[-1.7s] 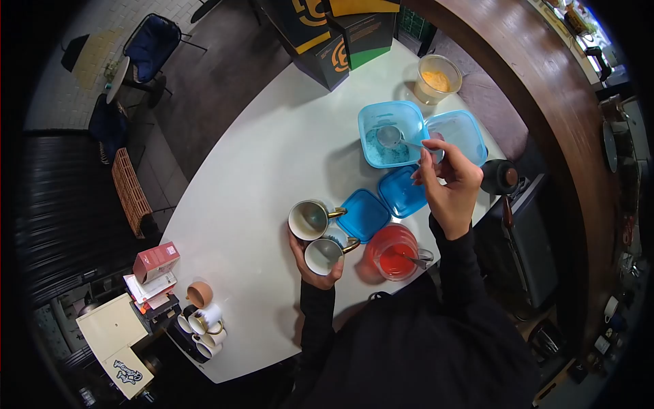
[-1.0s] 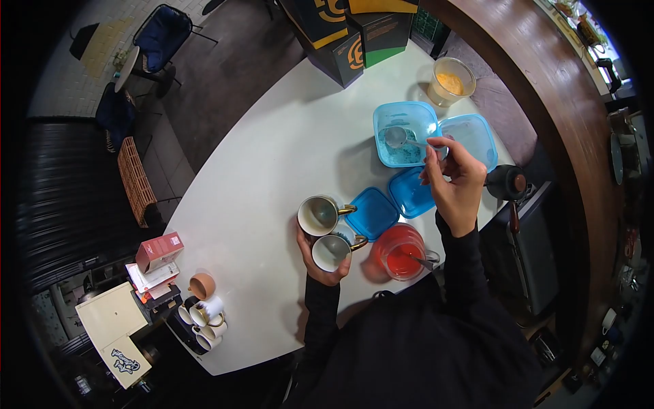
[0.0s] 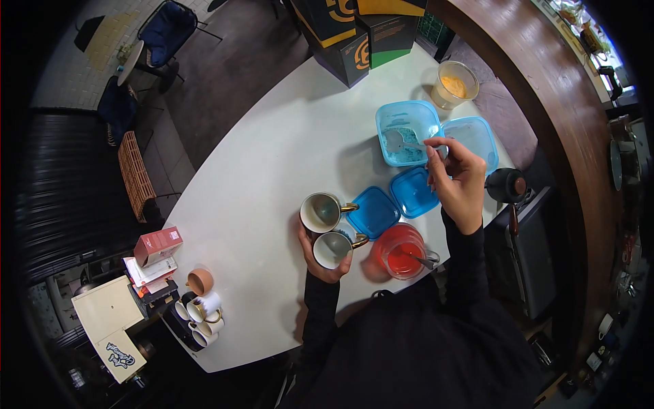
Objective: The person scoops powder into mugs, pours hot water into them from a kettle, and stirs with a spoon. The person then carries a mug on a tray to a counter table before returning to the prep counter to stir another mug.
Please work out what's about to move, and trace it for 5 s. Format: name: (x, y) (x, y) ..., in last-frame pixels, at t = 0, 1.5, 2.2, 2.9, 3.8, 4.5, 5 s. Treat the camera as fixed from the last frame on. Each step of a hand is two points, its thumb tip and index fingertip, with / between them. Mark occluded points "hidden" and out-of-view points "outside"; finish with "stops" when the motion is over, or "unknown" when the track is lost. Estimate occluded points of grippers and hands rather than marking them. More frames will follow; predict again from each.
long metal spoon: (410, 144) (443, 162) (448, 179) (361, 252) (473, 163) (426, 161) (426, 161)
left hand: (351, 257)/(301, 212) (349, 253)/(302, 208) (354, 248)/(304, 212) (365, 250)/(307, 218) (363, 251)/(311, 219) (362, 250)/(311, 219) (359, 248)/(306, 221)
right hand: (428, 153)/(424, 146) (494, 172)/(483, 160) (513, 193)/(502, 177) (401, 253)/(392, 248) (530, 184)/(524, 164) (455, 173)/(461, 141) (507, 222)/(526, 187)

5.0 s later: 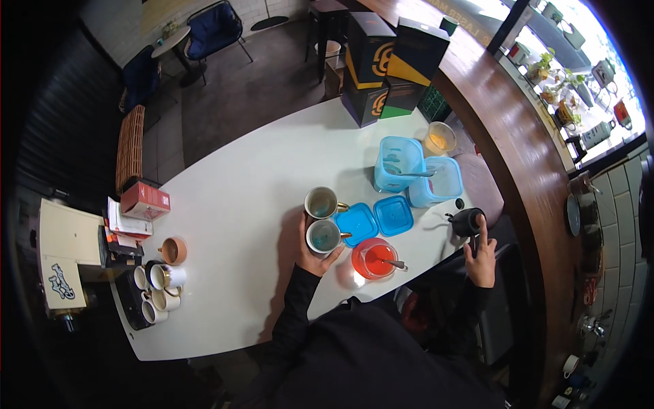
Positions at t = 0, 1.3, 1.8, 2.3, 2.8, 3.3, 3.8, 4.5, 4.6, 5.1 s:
black gooseneck kettle: (467, 223) (471, 232) (394, 220) (362, 211) (357, 210) (357, 209) (353, 211) stops
left hand: (341, 247)/(303, 212) (339, 247)/(309, 211) (342, 249)/(309, 216) (342, 249)/(314, 224) stops
right hand: (467, 248)/(485, 216) (472, 256)/(490, 222) (424, 248)/(429, 200) (399, 238)/(388, 193) (395, 237)/(378, 196) (394, 237)/(377, 197) (391, 239)/(372, 198) stops

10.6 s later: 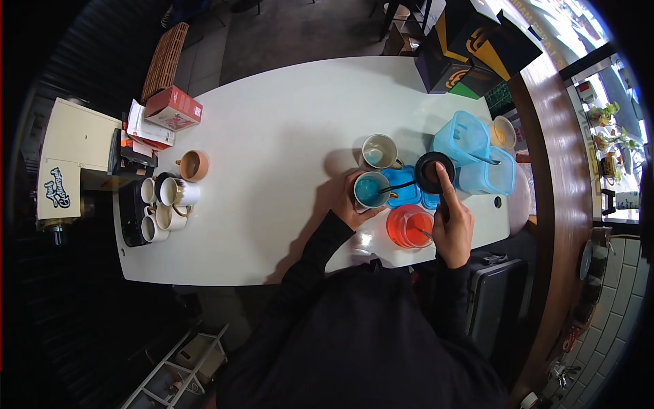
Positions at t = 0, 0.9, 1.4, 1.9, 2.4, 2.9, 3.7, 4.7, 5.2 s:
black gooseneck kettle: (434, 173) (467, 209) (483, 232) (480, 222) stops
small metal spoon: (425, 232) (425, 232) (425, 232) (425, 232) (425, 232) (424, 232) (448, 229) (384, 195) (376, 202)
right hand: (444, 213)/(442, 164) (470, 242)/(492, 204) (478, 251)/(506, 234) (472, 244)/(498, 224) (460, 237)/(463, 240) (430, 232)/(437, 235) (469, 235)/(466, 230) (392, 197)/(390, 190) (382, 203)/(381, 198)

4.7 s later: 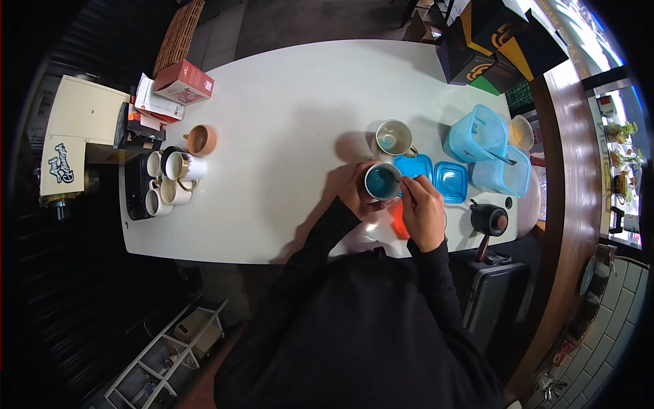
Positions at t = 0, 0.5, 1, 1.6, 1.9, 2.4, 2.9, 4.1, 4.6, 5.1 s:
small metal spoon: (394, 183) (385, 188) (385, 182) (390, 177) (382, 182) (392, 180) (381, 186) (392, 179) (390, 184) (386, 180)
right hand: (403, 185)/(401, 178) (392, 191)/(391, 186) (393, 182)/(392, 177) (400, 179)/(399, 174) (390, 185)/(389, 178) (399, 180)/(400, 177) (390, 187)/(389, 183) (401, 180)/(401, 177) (397, 185)/(396, 183) (394, 182)/(394, 178)

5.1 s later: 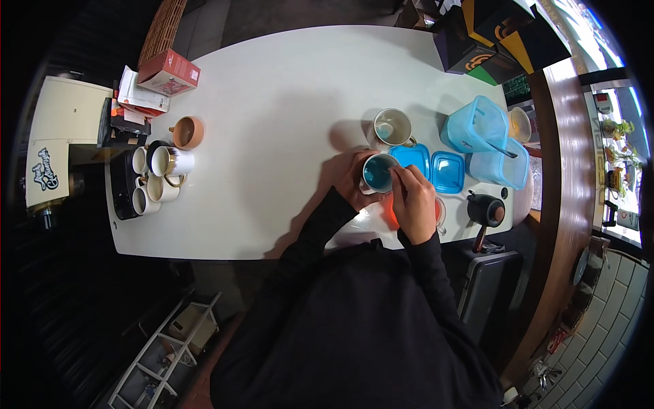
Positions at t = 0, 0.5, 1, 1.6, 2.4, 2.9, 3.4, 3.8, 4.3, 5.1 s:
small metal spoon: (385, 171) (390, 171) (388, 178) (390, 174) (386, 176) (381, 187) (391, 184) (381, 181) (389, 187) (386, 187)
right hand: (394, 173)/(394, 169) (401, 172)/(400, 168) (396, 181)/(395, 177) (398, 177)/(399, 170) (394, 185)/(394, 177) (390, 193)/(389, 186) (402, 187)/(401, 181) (390, 188)/(388, 179) (400, 193)/(399, 185) (398, 197)/(395, 185)

